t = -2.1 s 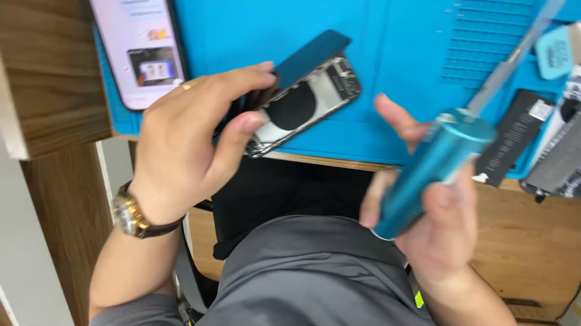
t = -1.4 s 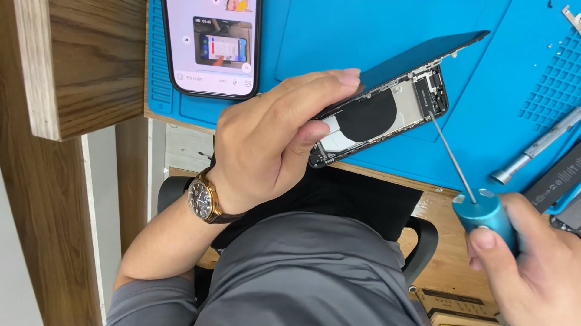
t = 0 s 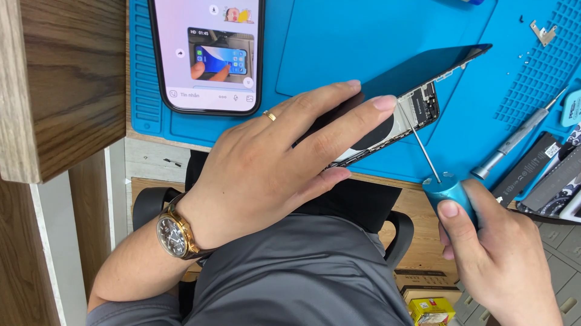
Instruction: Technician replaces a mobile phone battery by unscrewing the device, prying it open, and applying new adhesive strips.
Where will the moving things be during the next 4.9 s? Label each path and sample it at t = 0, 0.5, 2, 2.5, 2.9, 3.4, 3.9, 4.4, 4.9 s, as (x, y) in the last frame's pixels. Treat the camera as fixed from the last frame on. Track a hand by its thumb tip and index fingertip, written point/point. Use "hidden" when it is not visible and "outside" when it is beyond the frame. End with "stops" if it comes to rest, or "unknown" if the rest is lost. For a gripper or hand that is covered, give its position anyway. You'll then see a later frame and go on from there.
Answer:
black smartphone with loose screen: (389, 109) (389, 112) (379, 111) (381, 110) (382, 110) (383, 111) (396, 105) (392, 124) (379, 121)
teal electric glue remover tool: (450, 201) (435, 209) (432, 198) (431, 202) (433, 200) (433, 200) (446, 242) (447, 299) outside
left hand: (346, 156)/(375, 108) (340, 168)/(373, 114) (341, 132)/(367, 122) (333, 129)/(368, 126) (332, 129)/(371, 125) (333, 131)/(374, 122) (350, 154)/(381, 136) (396, 203)/(406, 164) outside
right hand: (444, 202)/(447, 228) (426, 223)/(438, 197) (420, 212)/(429, 208) (417, 217)/(426, 207) (416, 215)/(423, 208) (418, 213)/(427, 207) (449, 259)/(436, 266) outside/(426, 306) outside

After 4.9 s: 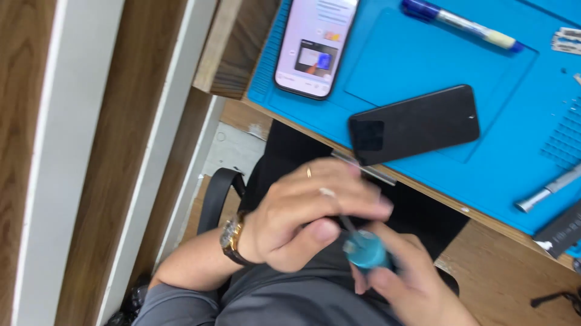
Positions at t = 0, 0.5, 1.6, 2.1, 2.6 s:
teal electric glue remover tool: (368, 252) (266, 248) (235, 213) (266, 241) (500, 237)
left hand: (326, 227)/(379, 210) (180, 150)/(220, 182) (156, 143)/(187, 173) outside/(8, 177) (170, 113)/(152, 110)
right hand: (377, 276)/(357, 272) (280, 244)/(274, 254) (245, 229)/(253, 226) (265, 240)/(278, 265) (510, 245)/(471, 232)

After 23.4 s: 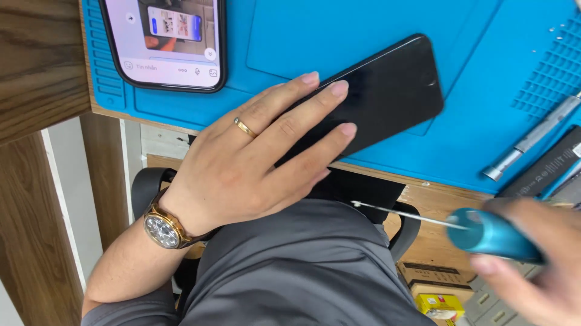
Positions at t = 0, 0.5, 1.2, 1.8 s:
black smartphone with loose screen: (363, 104) (349, 103) stops
teal electric glue remover tool: hidden (322, 285) (266, 285) (510, 259)
left hand: (331, 152)/(349, 129) (267, 304)/(316, 297) unknown

